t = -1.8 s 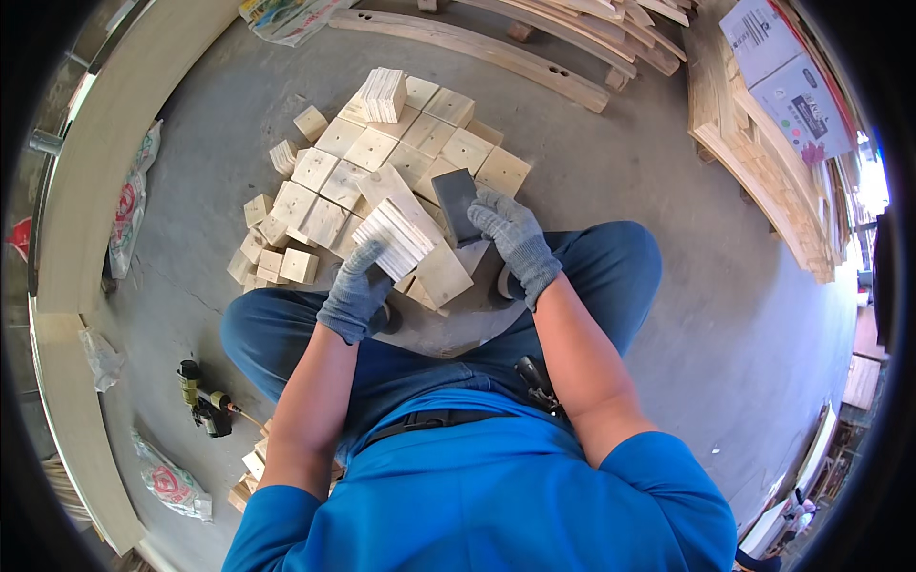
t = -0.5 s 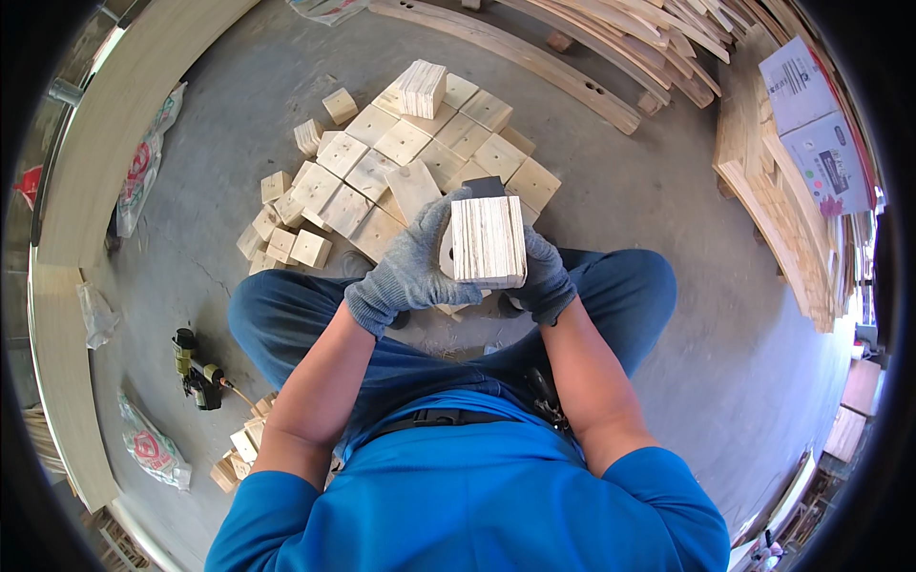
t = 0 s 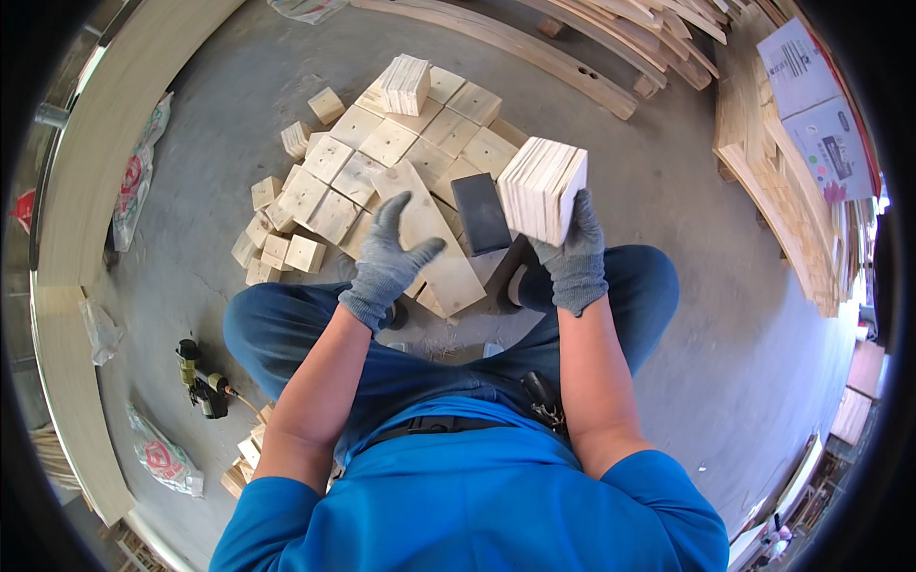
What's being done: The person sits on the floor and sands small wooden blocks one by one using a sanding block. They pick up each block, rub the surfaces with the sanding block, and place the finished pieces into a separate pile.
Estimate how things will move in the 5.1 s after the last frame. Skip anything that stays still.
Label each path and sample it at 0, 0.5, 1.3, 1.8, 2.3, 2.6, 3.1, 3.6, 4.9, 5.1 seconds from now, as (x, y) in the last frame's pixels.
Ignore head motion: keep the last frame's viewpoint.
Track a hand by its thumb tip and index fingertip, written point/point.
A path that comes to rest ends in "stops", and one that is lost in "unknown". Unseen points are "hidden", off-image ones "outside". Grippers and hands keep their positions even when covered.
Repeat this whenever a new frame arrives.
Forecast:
layered wooden block: (542, 189) (608, 140) (543, 165) (531, 171) (533, 171) (543, 155) stops
layered wooden block: (405, 84) (405, 84) (405, 84) (405, 84) (405, 84) (405, 84) (405, 84) (405, 84) (388, 187) (398, 215)
left hand: (440, 244)/(406, 194) (426, 203)/(414, 175) (417, 217)/(413, 188) (417, 218)/(411, 189) (418, 215)/(412, 188) (423, 212)/(417, 184) (432, 207)/(419, 183) (405, 176)/(372, 140) (360, 191)/(364, 186) (370, 223)/(377, 220)
right hand: (585, 193)/(553, 169) (632, 155)/(618, 144) (546, 162)/(549, 166) (529, 173)/(542, 172) (533, 168)/(550, 168) (586, 128)/(582, 138) (622, 166)/(623, 164) (581, 158)/(592, 140) (569, 177)/(574, 155) (559, 187)/(564, 165)

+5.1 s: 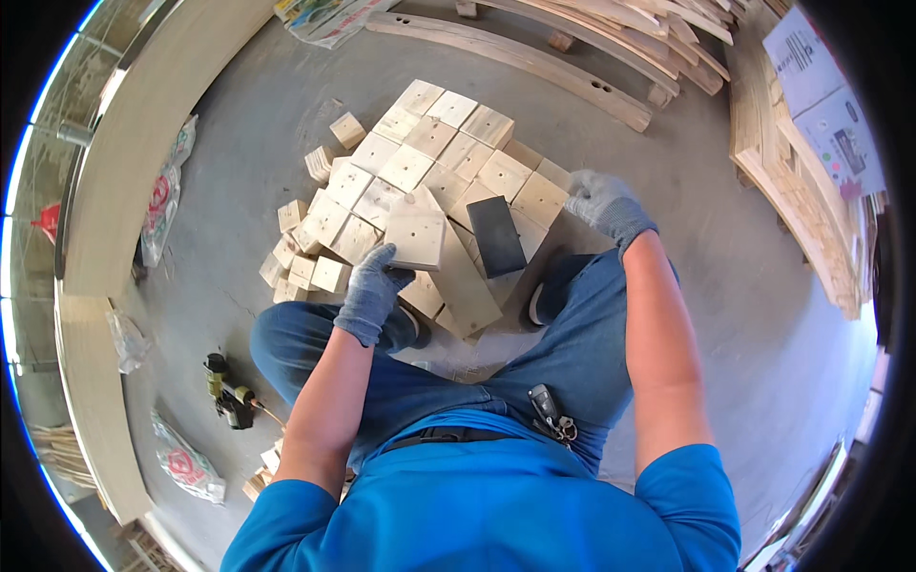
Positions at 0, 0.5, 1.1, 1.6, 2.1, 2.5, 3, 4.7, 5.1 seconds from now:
layered wooden block: (415, 237) (425, 253) (431, 241) (435, 243) (442, 262) (450, 257) (458, 254) (447, 230) (440, 244)
dark gray sanding block: (497, 236) (497, 236) (490, 223) (489, 223) (489, 223) (490, 224) (493, 224) (445, 271) (416, 209)
left hand: (389, 246)/(396, 242) (407, 259)/(412, 253) (393, 253)/(429, 255) (416, 264)/(448, 265) (431, 301)/(428, 305) (450, 302)/(405, 240) (464, 286)/(425, 231) (464, 267)/(420, 223) (462, 270)/(421, 224)
right hand: (570, 206)/(575, 182) (510, 227)/(526, 189) (481, 251)/(503, 206) (481, 250)/(501, 207) (481, 250)/(501, 205) (480, 251)/(504, 203) (488, 247)/(509, 201) (456, 296)/(447, 256) (424, 231)/(422, 193)

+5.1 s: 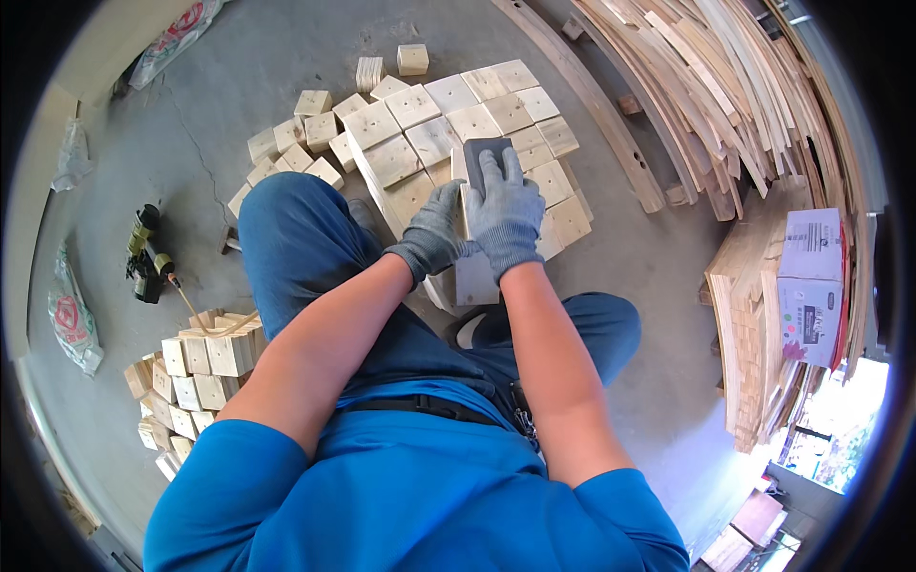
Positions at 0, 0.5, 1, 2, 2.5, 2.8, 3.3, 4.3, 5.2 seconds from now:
dark gray sanding block: (490, 167) (491, 228) (501, 173) (491, 171) (496, 209) (507, 162) (508, 218) (506, 180) (487, 166)
right hand: (474, 190)/(491, 157) (477, 264)/(490, 219) (487, 199)/(502, 161) (476, 200)/(489, 162) (487, 242)/(494, 201) (491, 189)/(506, 152) (494, 250)/(508, 210) (495, 208)/(507, 170) (475, 197)/(487, 160)

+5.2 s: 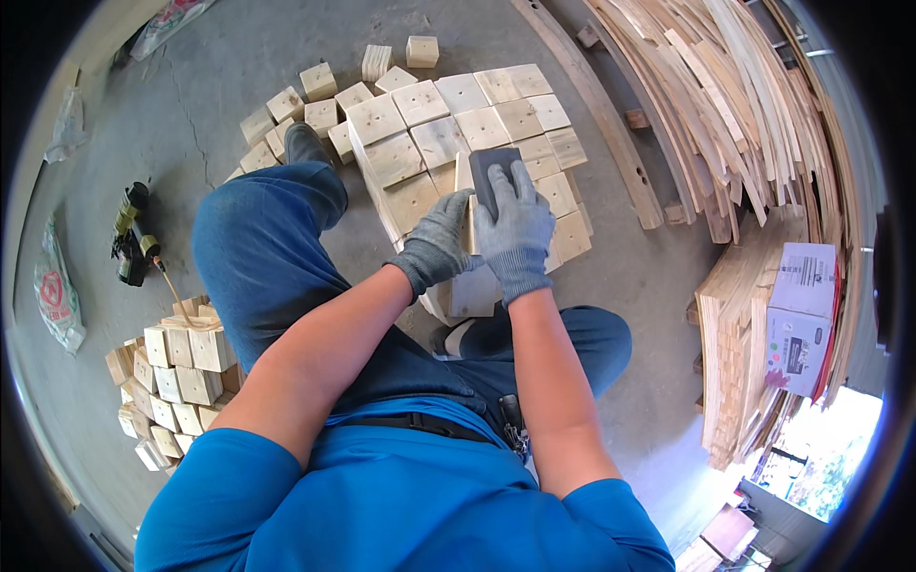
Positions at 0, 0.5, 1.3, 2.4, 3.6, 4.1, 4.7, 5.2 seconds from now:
layered wooden block: (474, 225) (493, 217) (487, 210) (492, 226) (493, 249) (493, 244) (492, 222) (493, 209)
dark gray sanding block: (497, 177) (494, 262) (503, 239) (540, 230) (526, 265) (526, 265) (535, 261) (506, 247)
left hand: (480, 259)/(466, 192) (485, 255)/(468, 192) (480, 258)/(469, 193) (481, 262)/(467, 190) (483, 264)/(467, 213) (488, 262)/(467, 204) (473, 254)/(466, 186) (483, 256)/(473, 189)
right hand: (481, 208)/(497, 170) (480, 302)/(492, 257) (486, 277)/(502, 235) (527, 246)/(552, 225) (511, 283)/(530, 260) (513, 283)/(533, 261) (522, 277)/(545, 258) (489, 284)/(508, 246)

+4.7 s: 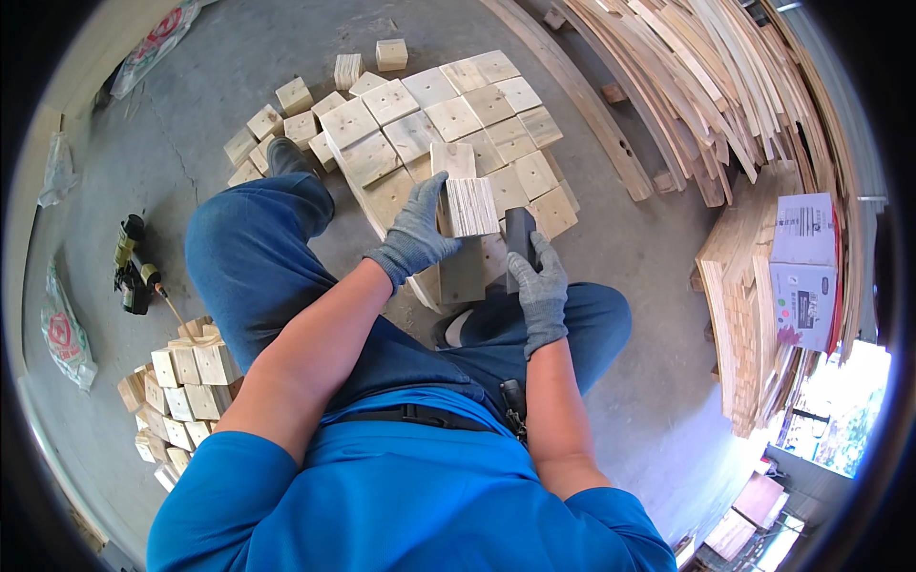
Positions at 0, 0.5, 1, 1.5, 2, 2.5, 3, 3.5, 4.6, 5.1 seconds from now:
dark gray sanding block: (521, 240) (487, 228) (488, 171) (482, 223) (480, 207) (465, 191) (476, 226) (472, 168) (480, 165) (483, 229)
right hand: (510, 258)/(531, 236) (474, 267)/(488, 227) (475, 199)/(492, 165) (473, 264)/(483, 222) (469, 248)/(482, 204) (456, 232)/(465, 190) (467, 269)/(477, 224) (462, 203)/(474, 165) (469, 196)/(483, 162) (473, 271)/(484, 230)

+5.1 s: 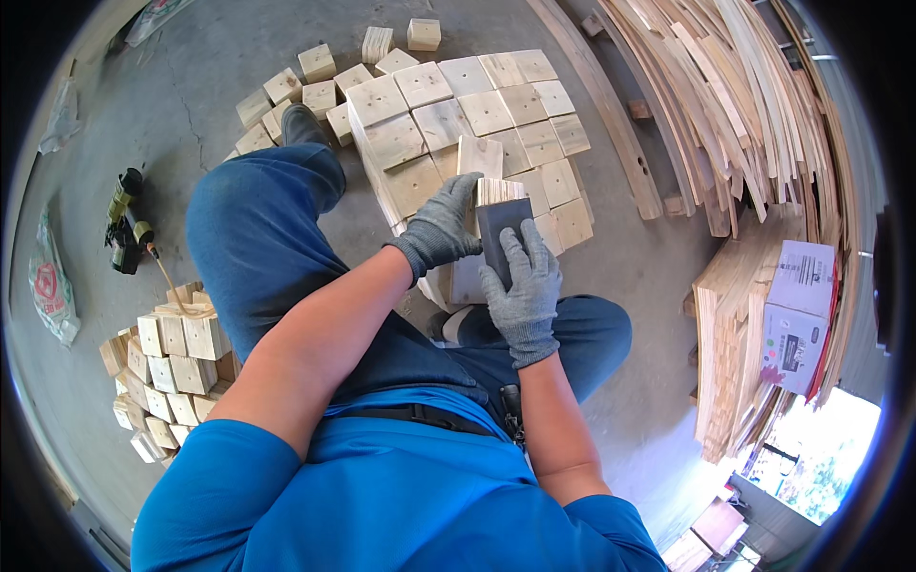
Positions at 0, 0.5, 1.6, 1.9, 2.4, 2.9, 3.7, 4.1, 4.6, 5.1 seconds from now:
layered wooden block: (498, 193) (488, 206) (492, 209) stops
dark gray sanding block: (505, 233) (520, 164) (527, 177) (527, 212) (529, 176) (535, 216) (532, 188) (533, 199) stops
right hand: (489, 274)/(507, 234) (503, 195)/(524, 160) (508, 205)/(530, 171) (506, 244)/(529, 207) (513, 204)/(535, 170) (517, 245)/(541, 211) (514, 215)/(537, 182) (513, 228)/(538, 194) stops

